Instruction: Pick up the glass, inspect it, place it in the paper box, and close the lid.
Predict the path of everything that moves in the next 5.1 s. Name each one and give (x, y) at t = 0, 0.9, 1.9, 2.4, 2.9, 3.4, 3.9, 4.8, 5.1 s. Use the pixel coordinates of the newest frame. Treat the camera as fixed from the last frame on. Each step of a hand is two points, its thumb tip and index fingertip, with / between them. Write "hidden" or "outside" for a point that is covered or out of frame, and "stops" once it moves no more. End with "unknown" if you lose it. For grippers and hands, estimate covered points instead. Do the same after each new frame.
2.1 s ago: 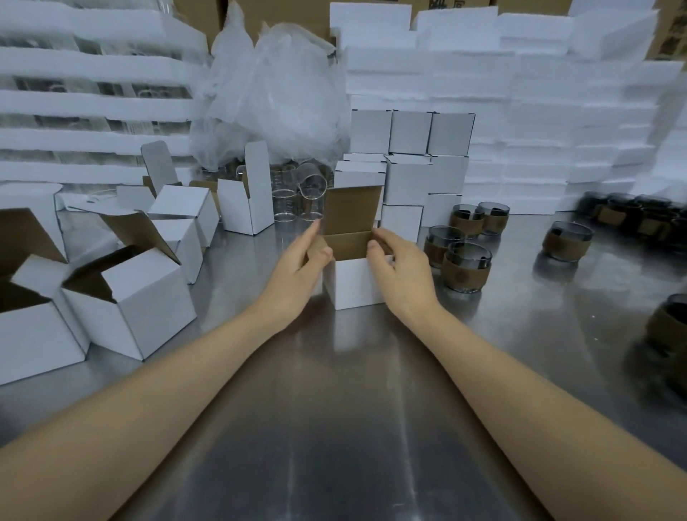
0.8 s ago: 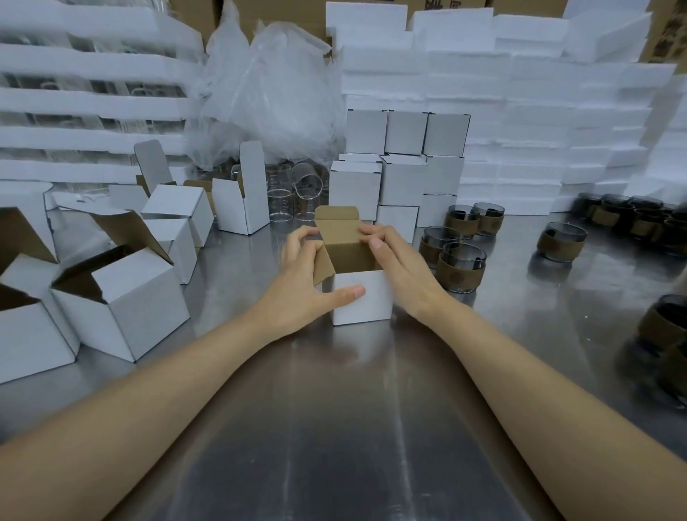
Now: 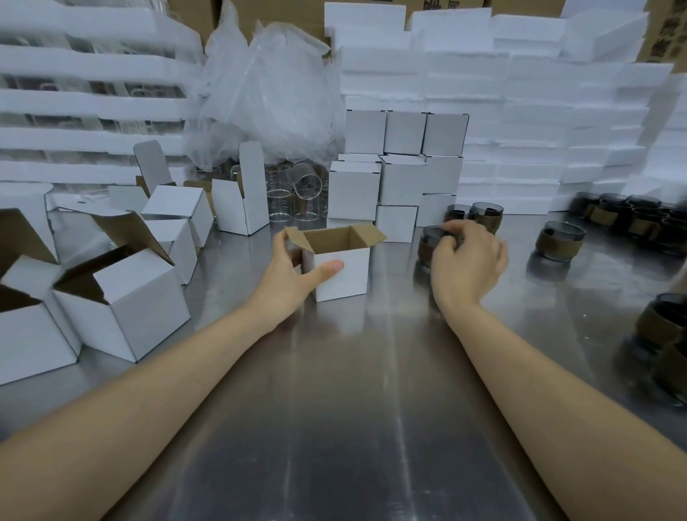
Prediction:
white paper box: (338, 265) (314, 262) (317, 264) (277, 263) stops
glass with brown sleeve: (455, 258) (371, 265) (368, 239) (383, 229) (373, 225) (372, 227) (375, 229) (375, 232) (366, 235)
left hand: (343, 264)/(305, 233) (309, 254)/(305, 238) (317, 257)/(310, 240) (344, 278)/(362, 241) (336, 277)/(345, 227) (336, 281)/(341, 226) (334, 284)/(345, 225) (333, 283)/(342, 224) (335, 285)/(360, 231)
right hand: (456, 240)/(446, 224) (356, 286)/(372, 242) (353, 259)/(387, 212) (364, 246)/(400, 198) (370, 247)/(399, 196) (367, 246)/(394, 202) (361, 253)/(400, 209) (365, 260)/(393, 213) (355, 261)/(381, 218)

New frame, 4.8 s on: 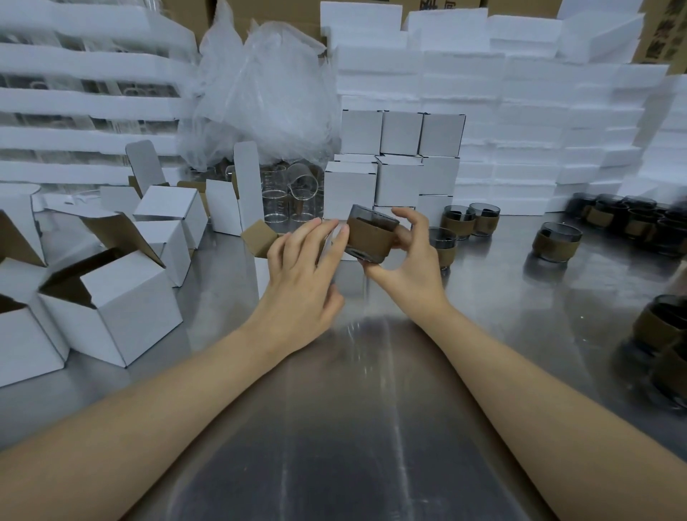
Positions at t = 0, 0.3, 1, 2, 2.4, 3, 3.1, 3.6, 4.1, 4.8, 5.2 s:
white paper box: (266, 266) (266, 266) (266, 266) (266, 266) (266, 266) (302, 274) (294, 275) (356, 291) (359, 299) (359, 296) (362, 289)
glass with brown sleeve: (370, 234) (361, 237) (380, 233) (363, 240) (370, 241) (374, 224) (373, 221) (376, 206) (357, 250) (361, 272) (363, 262)
left hand: (328, 286)/(337, 225) (330, 288)/(356, 232) (336, 293)/(343, 231) (340, 291)/(336, 226) (338, 289)/(339, 223) (285, 238)/(272, 196) (261, 231)/(238, 201) (328, 250)/(312, 223) (325, 255)/(321, 228) (331, 253)/(323, 225) (358, 277)/(355, 248)
right hand: (361, 262)/(389, 214) (351, 263)/(377, 220) (386, 246)/(396, 206) (340, 268)/(368, 214) (394, 215)/(349, 245) (390, 223)/(382, 237) (386, 221)/(383, 234) (383, 193)/(380, 201) (339, 229)/(364, 242) (397, 192)/(398, 217) (384, 240)/(381, 224)

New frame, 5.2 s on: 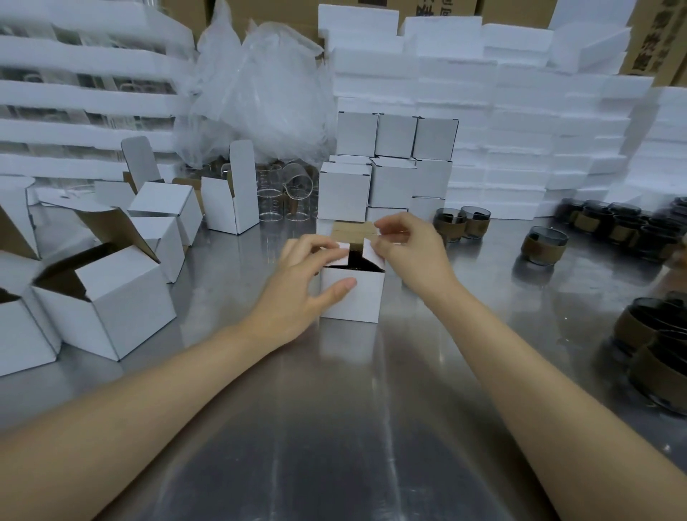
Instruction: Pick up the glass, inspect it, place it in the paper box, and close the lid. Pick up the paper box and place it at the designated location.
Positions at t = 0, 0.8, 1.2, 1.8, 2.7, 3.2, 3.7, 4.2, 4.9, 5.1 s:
white paper box: (353, 287) (351, 294) (346, 281) (332, 280) (326, 283) (372, 255) (375, 251) (383, 231) stops
white paper box: (105, 299) (105, 299) (105, 299) (105, 299) (105, 299) (105, 299) (105, 299) (105, 299) (101, 286) (202, 286)
left hand: (350, 275)/(348, 248) (347, 273)/(345, 272) (338, 262)/(335, 243) (332, 254)/(324, 221) (316, 258)/(335, 243) (330, 263)/(328, 240) (329, 269)/(336, 256) (285, 294)/(295, 283) (231, 316)/(198, 303) (251, 280)/(271, 277)
right hand: (377, 240)/(374, 224) (369, 254)/(368, 228) (368, 222)/(350, 235) (343, 243)/(336, 239) (334, 259)/(315, 250) (379, 261)/(390, 230) (397, 256)/(389, 243) (384, 281)/(376, 284) (382, 279)/(375, 283) (353, 285)/(346, 267)

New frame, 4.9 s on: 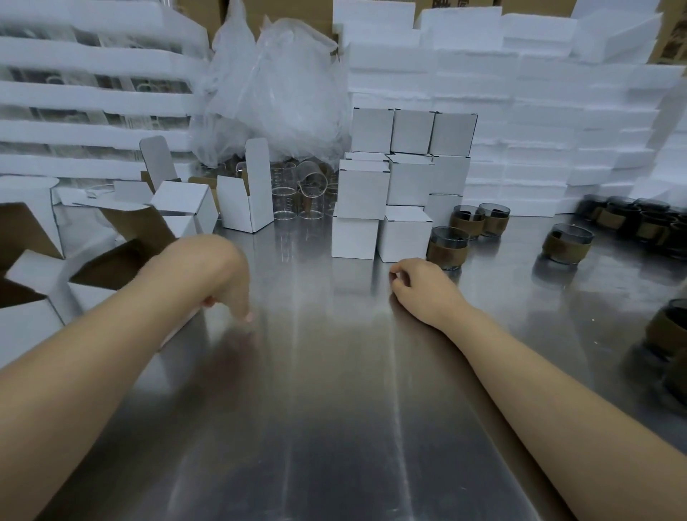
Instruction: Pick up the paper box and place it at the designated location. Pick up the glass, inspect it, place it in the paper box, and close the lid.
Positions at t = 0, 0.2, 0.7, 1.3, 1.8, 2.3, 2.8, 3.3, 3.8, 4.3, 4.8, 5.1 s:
white paper box: (123, 285) (221, 285) (340, 256) (360, 269) (361, 266) (363, 266) (363, 266) (371, 266) (361, 262) (362, 272) stops
glass with brown sleeve: (448, 248) (448, 248) (448, 248) (448, 248) (448, 248) (448, 248) (443, 248) (432, 231) (422, 223) (360, 237) (353, 232) (338, 248)
left hand: (250, 315)/(217, 302) (270, 279)/(289, 276) (346, 273)/(364, 243) (317, 242)/(323, 238) (321, 245)/(321, 232) (350, 269)/(345, 252) (345, 267)/(322, 226) (349, 277)/(327, 226) (341, 274)/(335, 226) (339, 268)/(341, 254) (339, 258)/(323, 200) (344, 273)/(335, 231)
right hand: (400, 278)/(392, 282) (370, 285)/(363, 265) (340, 285)/(365, 226) (369, 285)/(358, 234) (358, 273)/(390, 230) (368, 259)/(369, 253) (437, 265)/(447, 240) (409, 240)/(451, 212) (401, 239)/(443, 200) (336, 267)/(381, 210) (346, 260)/(371, 205) (341, 273)/(361, 211)

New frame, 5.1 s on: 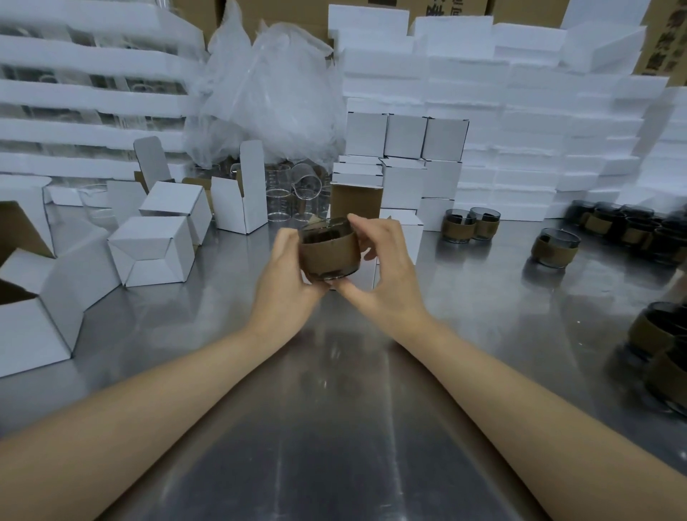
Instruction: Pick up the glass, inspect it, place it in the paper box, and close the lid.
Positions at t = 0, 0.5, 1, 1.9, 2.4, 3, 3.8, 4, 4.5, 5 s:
glass with brown sleeve: (330, 249) (345, 240) (345, 243) (344, 241) (350, 241) (347, 237) (354, 238) (342, 222) (382, 220) (364, 233)
left hand: (336, 274)/(328, 233) (344, 267)/(329, 221) (353, 272)/(322, 220) (339, 267)/(327, 207) (342, 275)/(332, 206) (352, 263)/(333, 204) (354, 269)/(330, 212) (336, 252)/(316, 216) (335, 284)/(351, 268) (338, 289)/(355, 283)
right hand: (333, 274)/(354, 213) (346, 261)/(366, 212) (352, 268)/(364, 211) (349, 259)/(366, 210) (347, 271)/(372, 203) (345, 266)/(370, 214) (382, 222)/(341, 258) (375, 229)/(373, 245) (407, 210)/(396, 208) (380, 231)/(373, 233)

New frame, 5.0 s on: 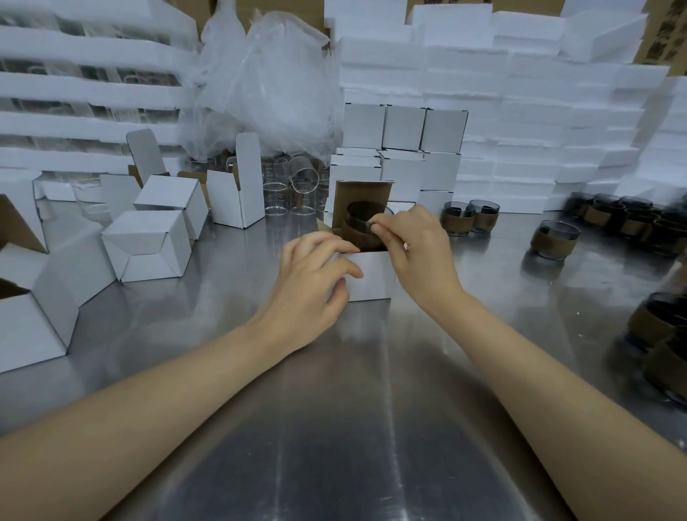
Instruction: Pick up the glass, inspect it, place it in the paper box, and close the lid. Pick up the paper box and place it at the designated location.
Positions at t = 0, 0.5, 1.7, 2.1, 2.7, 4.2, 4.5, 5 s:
white paper box: (364, 269) (362, 265) (361, 279) (357, 277) (352, 275) (409, 195) (397, 188) (397, 189)
glass with brown sleeve: (363, 226) (359, 245) (363, 257) hidden hidden hidden hidden hidden
white paper box with folded bottom: (147, 245) (147, 245) (147, 245) (147, 245) (147, 245) (147, 245) (147, 245) (164, 244)
left hand: (336, 282)/(354, 277) (327, 267)/(315, 212) (357, 267)/(343, 242) (346, 253)/(348, 230) (329, 246)/(345, 245) (310, 262)/(316, 239) (271, 248)/(278, 226) (239, 264)/(208, 217)
right hand: (379, 224)/(371, 226) (411, 222)/(398, 210) (382, 243)/(386, 244) (368, 232)/(360, 234) (358, 248)/(339, 235) (418, 198)/(445, 179) (397, 215)/(428, 179) (399, 263)/(403, 224)

